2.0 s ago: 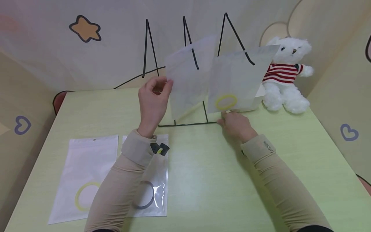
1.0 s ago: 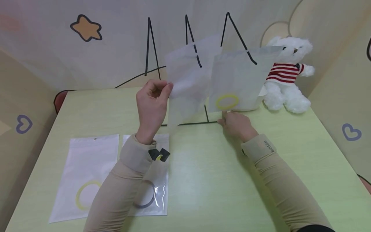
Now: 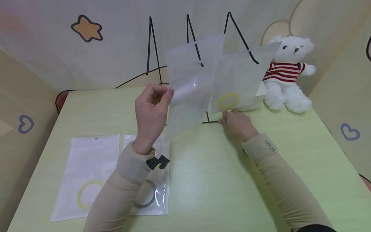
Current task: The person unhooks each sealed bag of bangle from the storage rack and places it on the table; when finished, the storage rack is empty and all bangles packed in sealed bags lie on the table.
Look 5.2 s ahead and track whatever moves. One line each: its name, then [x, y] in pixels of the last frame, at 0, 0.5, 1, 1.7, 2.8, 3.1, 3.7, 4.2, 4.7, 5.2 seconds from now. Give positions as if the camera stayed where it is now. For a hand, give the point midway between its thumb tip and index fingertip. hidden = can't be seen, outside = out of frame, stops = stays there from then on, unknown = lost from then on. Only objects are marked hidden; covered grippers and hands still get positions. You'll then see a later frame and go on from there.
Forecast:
sealed bag with pale grey bangle: [191, 93] [190, 100] [188, 108] [184, 127] [195, 150] [198, 160] [200, 165] stops
left hand: [175, 94] [172, 100] [168, 106] [164, 124] [174, 136] [178, 141] [177, 145] [174, 149] [169, 152] [173, 133]

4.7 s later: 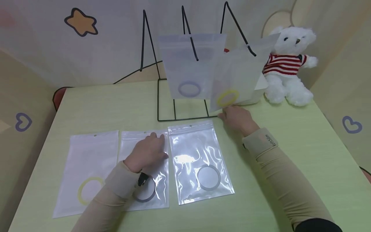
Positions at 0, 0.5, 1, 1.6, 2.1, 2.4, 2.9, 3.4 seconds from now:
left hand: [168, 148] [172, 129] [185, 106] [167, 102] [168, 120] [168, 114] [167, 112] unknown
right hand: [222, 117] [222, 117] [222, 117] [222, 117] [223, 117] [222, 117] [224, 116] [241, 105]

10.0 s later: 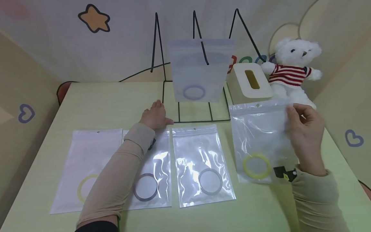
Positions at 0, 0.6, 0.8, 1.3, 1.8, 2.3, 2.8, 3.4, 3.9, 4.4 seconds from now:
sealed bag with yellow bangle: [267, 142] [258, 149] [255, 152] [253, 155] [250, 157] [249, 160] [248, 164] stops
right hand: [283, 108] [271, 116] [268, 118] [266, 120] [260, 130] [260, 139] [262, 128] [247, 103] [240, 85] [238, 70]

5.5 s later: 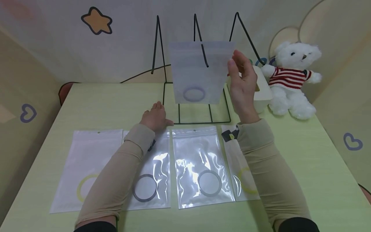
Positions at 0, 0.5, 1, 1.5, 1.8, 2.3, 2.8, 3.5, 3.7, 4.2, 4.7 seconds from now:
sealed bag with purple bangle: [200, 73] [200, 73] [201, 73] [202, 74] [203, 74] [207, 81] [209, 83] [210, 87] [210, 89] [212, 91] [222, 97]
right hand: [231, 61] [229, 61] [228, 62] [227, 62] [227, 61] [231, 61] [233, 64] [236, 69] [237, 71] [240, 73] [254, 79]

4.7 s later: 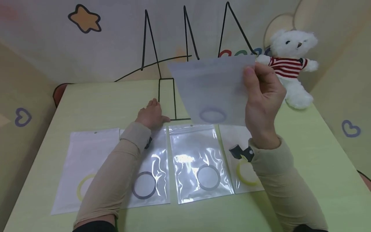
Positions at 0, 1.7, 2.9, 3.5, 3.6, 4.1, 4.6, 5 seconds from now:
sealed bag with purple bangle: [215, 92] [312, 125] [330, 126] [320, 133] [318, 133] [310, 136] [304, 142] [302, 146]
right hand: [245, 71] [348, 104] [359, 100] [344, 101] [341, 101] [326, 105] [315, 113] [313, 115]

